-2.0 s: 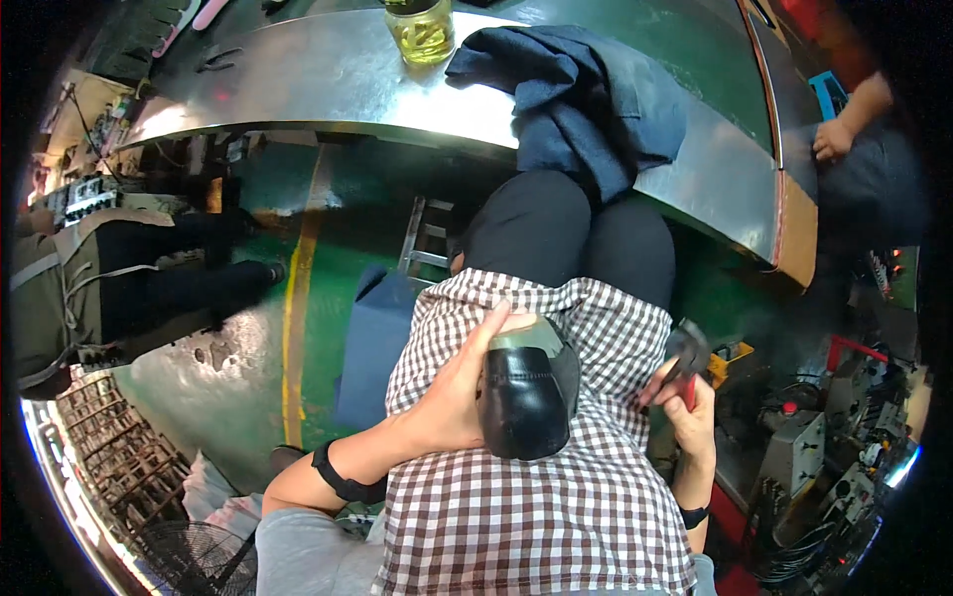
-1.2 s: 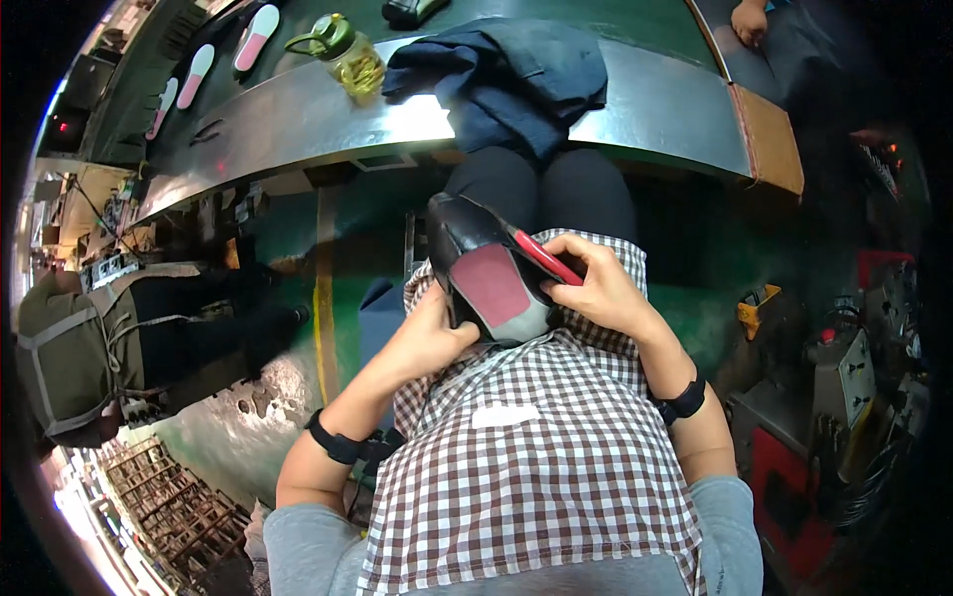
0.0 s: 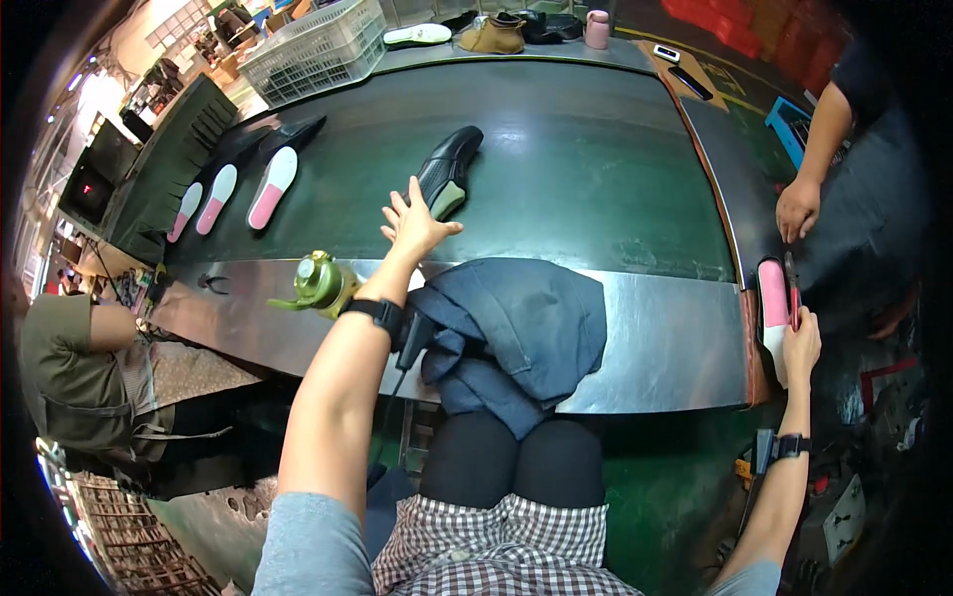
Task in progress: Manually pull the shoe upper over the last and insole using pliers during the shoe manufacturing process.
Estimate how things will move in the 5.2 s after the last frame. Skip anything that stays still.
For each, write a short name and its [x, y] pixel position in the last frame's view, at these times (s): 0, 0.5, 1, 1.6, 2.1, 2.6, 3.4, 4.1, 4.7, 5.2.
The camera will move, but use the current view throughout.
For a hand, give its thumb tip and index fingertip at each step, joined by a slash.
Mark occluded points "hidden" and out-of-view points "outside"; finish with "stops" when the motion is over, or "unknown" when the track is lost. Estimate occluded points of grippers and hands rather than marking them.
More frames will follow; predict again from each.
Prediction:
red-handled lasting pliers: [792, 291] [771, 341] [591, 514] [548, 464] [515, 464] [490, 430] [557, 508] [527, 549] [529, 547] [548, 538]
black shoe on last with pink-white insole: [774, 317] [777, 329] [790, 456] hidden hidden hidden hidden hidden hidden hidden
black shoe on last with pink-white insole: [447, 171] [430, 186] [468, 444] [514, 476] [516, 484] [522, 478] [519, 492] [527, 490] [531, 495] [533, 484]
left hand: [458, 232]/[409, 177] [451, 186]/[445, 194] [362, 477]/[437, 487] [487, 527]/[458, 463] [456, 521]/[468, 467] [463, 472]/[474, 450] [481, 489]/[500, 472] [479, 491]/[512, 471] [513, 555]/[489, 453] [501, 538]/[442, 445]
right hand: [794, 324]/[798, 313] [765, 370]/[769, 365] [557, 553]/[565, 537] [506, 515]/[534, 480] [520, 510]/[521, 485] [515, 476]/[515, 455] [578, 570]/[552, 545] outside/[538, 566] [540, 582]/[538, 573] [532, 573]/[543, 561]

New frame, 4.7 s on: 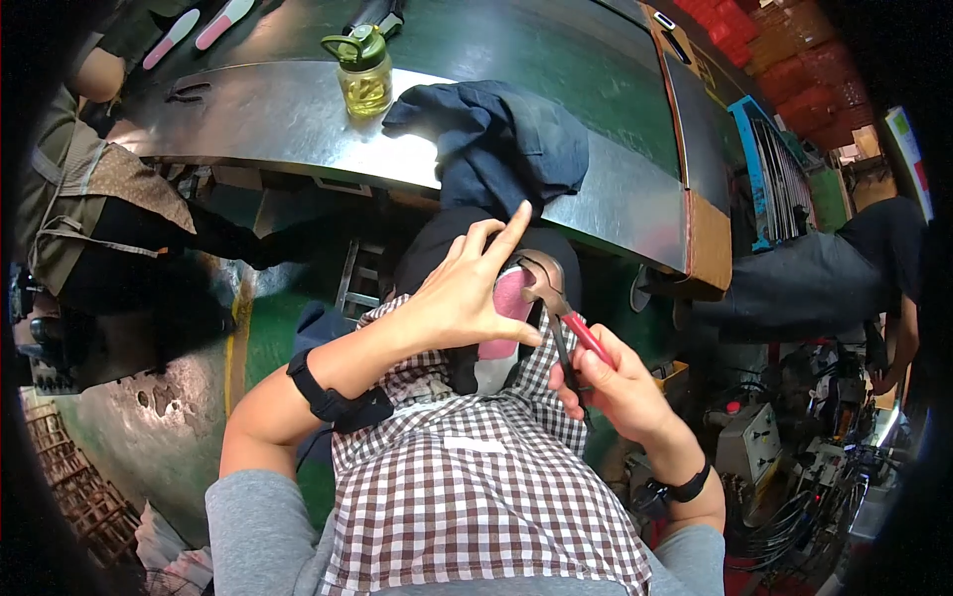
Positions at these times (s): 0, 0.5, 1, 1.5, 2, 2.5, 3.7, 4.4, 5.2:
red-handled lasting pliers: [561, 310] [549, 336] [548, 361] [566, 349] [556, 361] [556, 369] [489, 314] [622, 221] [731, 217]
black shoe on last with pink-white insole: [502, 320] [495, 300] [508, 302] [503, 291] [500, 301] [505, 303] [460, 344] [572, 273] [710, 228]
left hand: [528, 341]/[521, 210] [509, 327]/[460, 212] [515, 340]/[445, 228] [511, 334]/[450, 220] [503, 341]/[446, 227] [502, 354]/[452, 231] [434, 382]/[429, 332] [505, 325]/[483, 235] [444, 54]/[406, 6]
right hand: [578, 351]/[566, 350] [538, 376]/[540, 370] [527, 378]/[522, 354] [574, 382]/[558, 393] [543, 376]/[531, 364] [537, 379]/[530, 346] [495, 358]/[503, 340] [620, 278]/[624, 260] [725, 231]/[732, 229]

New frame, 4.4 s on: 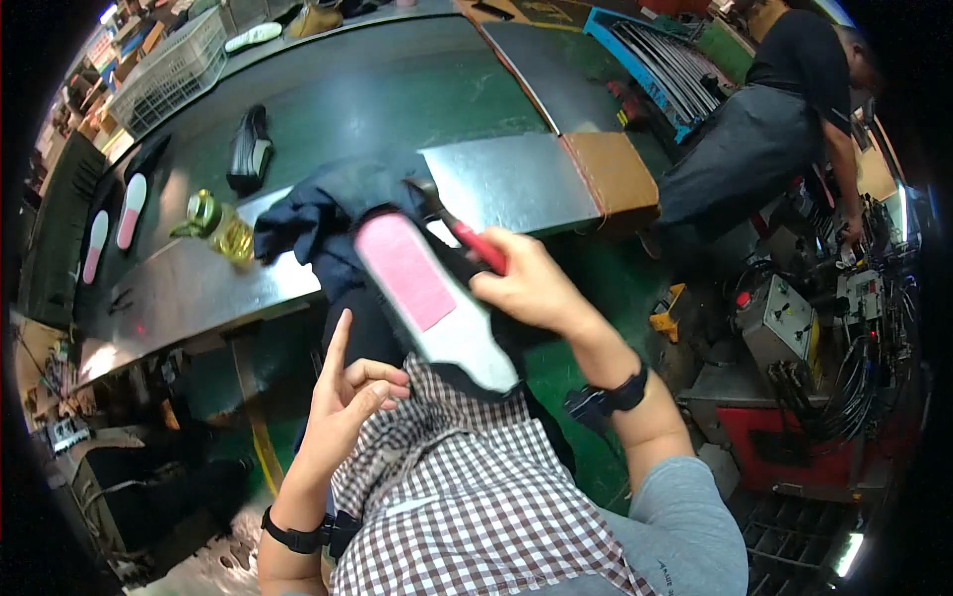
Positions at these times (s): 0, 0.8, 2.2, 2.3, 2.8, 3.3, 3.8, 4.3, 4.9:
red-handled lasting pliers: [454, 226] [617, 133] [530, 283] [467, 336] [440, 324] [441, 338] [440, 349] [414, 263] [386, 281]
black shoe on last with pink-white insole: [432, 302] [607, 156] [576, 165] [576, 165] [576, 165] [576, 165] [576, 165] hidden hidden
black shoe on last with pink-white insole: [250, 149] [250, 149] [393, 447] [400, 457] [431, 367] stops
left hand: [383, 382]/[343, 315] [285, 165]/[235, 145] [309, 475]/[356, 462] [312, 458]/[376, 472] [415, 415]/[370, 361] [398, 433]/[370, 367] [402, 445]/[378, 391] [382, 345]/[369, 295] [378, 321]/[376, 304]
right hand: [482, 279]/[481, 259] [619, 150]/[625, 144] [511, 334]/[501, 302] [468, 392]/[448, 355] [431, 386]/[439, 349] [448, 393]/[443, 359] [453, 405]/[439, 366] [415, 335]/[410, 290] [413, 319]/[399, 288]

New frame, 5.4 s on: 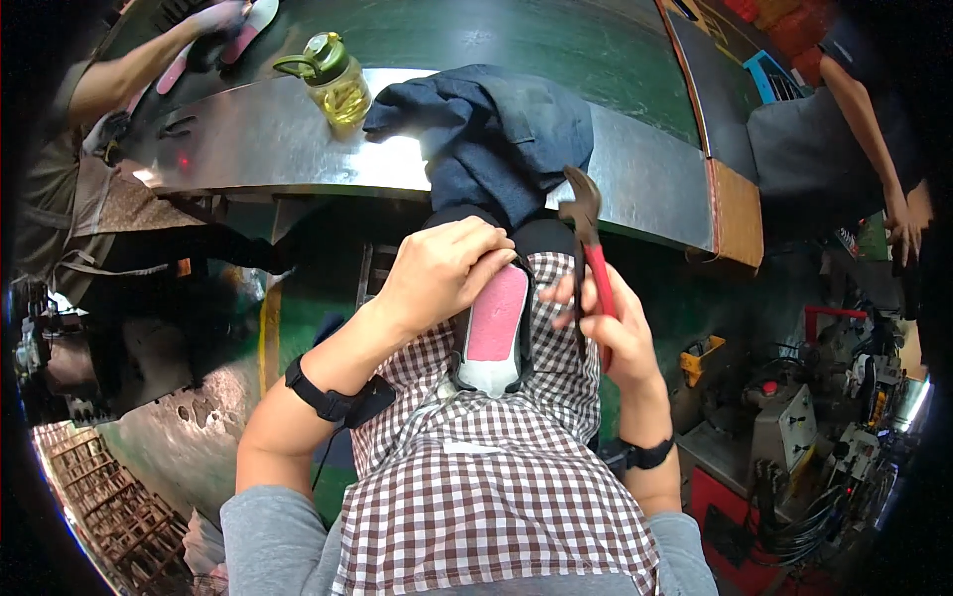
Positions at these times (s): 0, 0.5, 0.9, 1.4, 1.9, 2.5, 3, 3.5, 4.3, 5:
red-handled lasting pliers: [590, 250] [549, 326] [544, 308] [545, 320] [546, 348] [564, 374] [551, 368] [572, 412] [497, 351] [489, 307]
black shoe on last with pink-white insole: [493, 323] [489, 329] [488, 327] [491, 321] [508, 306] [501, 313] [500, 310] [472, 351] [464, 422] [448, 369]
left hand: [506, 255]/[496, 246] [502, 251]/[489, 248] [504, 253]/[491, 247] [506, 320]/[481, 211] [511, 334]/[465, 224] [507, 352]/[441, 244] [503, 347]/[429, 245] [491, 390]/[411, 285] [469, 428]/[427, 357] [468, 407]/[404, 293]
right hand: [582, 322]/[583, 303] [584, 402]/[562, 386] [575, 384]/[556, 372] [538, 355]/[530, 346] [516, 374]/[524, 368] [555, 417]/[550, 412] [526, 391]/[532, 383] [563, 435]/[558, 422] [493, 403]/[486, 371] [478, 372]/[483, 346]

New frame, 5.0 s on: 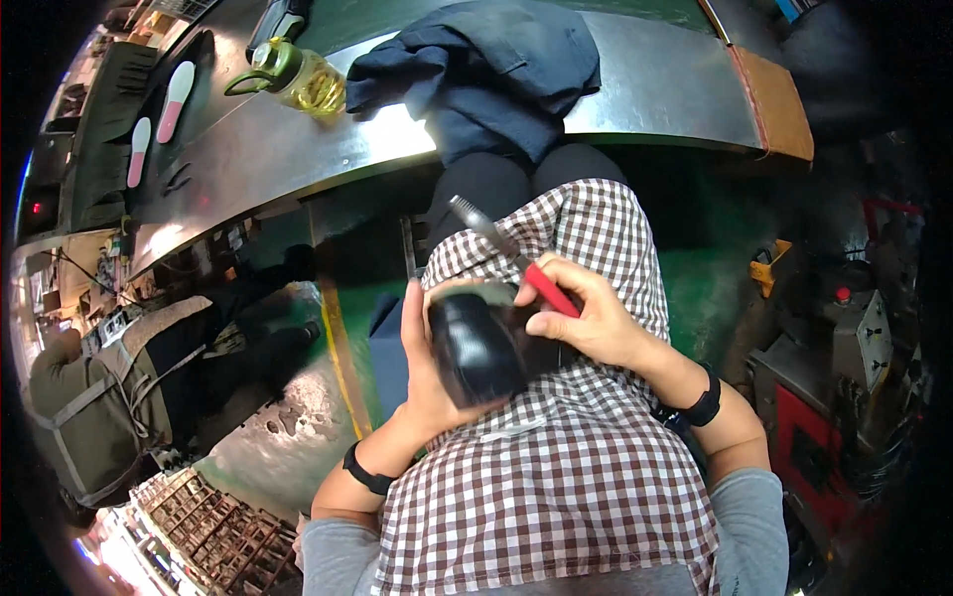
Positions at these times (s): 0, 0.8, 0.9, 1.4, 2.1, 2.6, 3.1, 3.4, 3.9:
red-handled lasting pliers: [521, 264] [527, 235] [534, 271] [509, 317] [486, 303] [437, 307] [487, 271] [646, 257] [670, 284]
black shoe on last with pink-white insole: [488, 343] [492, 298] [493, 317] [499, 395] [497, 390] [463, 384] [501, 382] [534, 325] [580, 336]
left hand: [522, 377]/[416, 275] [522, 342]/[455, 238] [526, 374]/[449, 243] [504, 437]/[478, 341] [487, 374]/[471, 362] [416, 357]/[405, 368] [462, 385]/[447, 307] [558, 396]/[488, 240] [578, 388]/[548, 305]
right hand: [523, 340]/[526, 307] [541, 296]/[533, 271] [553, 328]/[539, 296] [534, 368]/[529, 339] [509, 366]/[517, 333] [459, 364]/[475, 325] [495, 325]/[492, 305] [617, 406]/[593, 269] [585, 376]/[609, 286]

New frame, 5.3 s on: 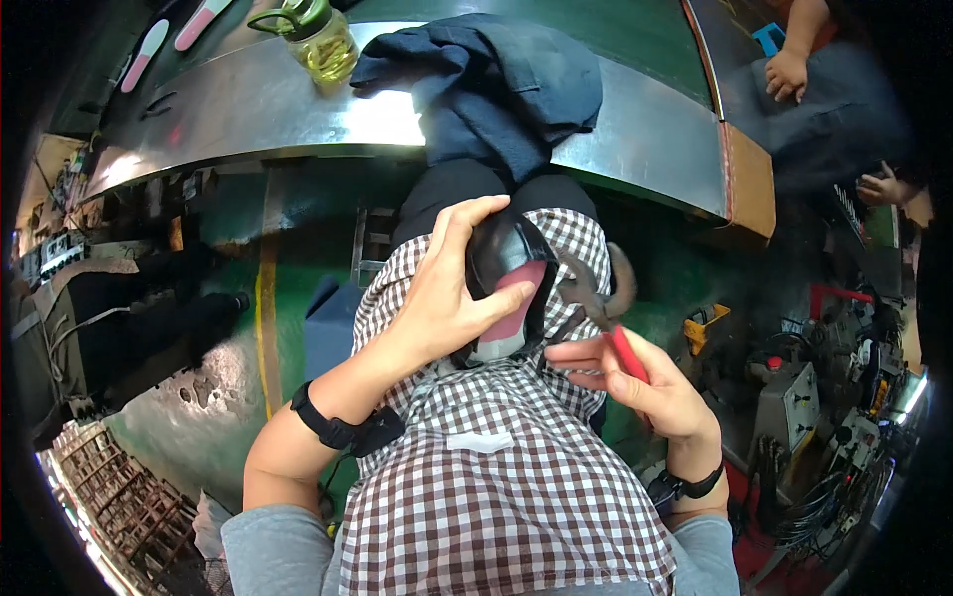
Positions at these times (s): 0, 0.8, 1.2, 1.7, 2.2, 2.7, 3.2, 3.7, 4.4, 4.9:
red-handled lasting pliers: [603, 320] [567, 317] [561, 319] [568, 325] [612, 346] [605, 272] [795, 153] [768, 156] [578, 221] [588, 181]
black shoe on last with pink-white insole: [508, 283] [504, 285] [509, 273] [510, 266] [466, 389] [533, 276] [765, 171] [752, 176] [757, 184] [757, 184]
left hand: [519, 293]/[499, 199] [516, 295]/[505, 202] [509, 298]/[487, 199] [513, 308]/[460, 189] [474, 435]/[415, 362] [559, 354]/[501, 149] unknown
right hand: [602, 378]/[583, 359] [575, 367]/[554, 352] [538, 353]/[549, 348] [547, 359]/[550, 348] [574, 399]/[586, 359] [592, 313]/[604, 287] [794, 168]/[801, 165] [763, 165]/[773, 166] [568, 243]/[581, 233] [583, 199]/[596, 202]

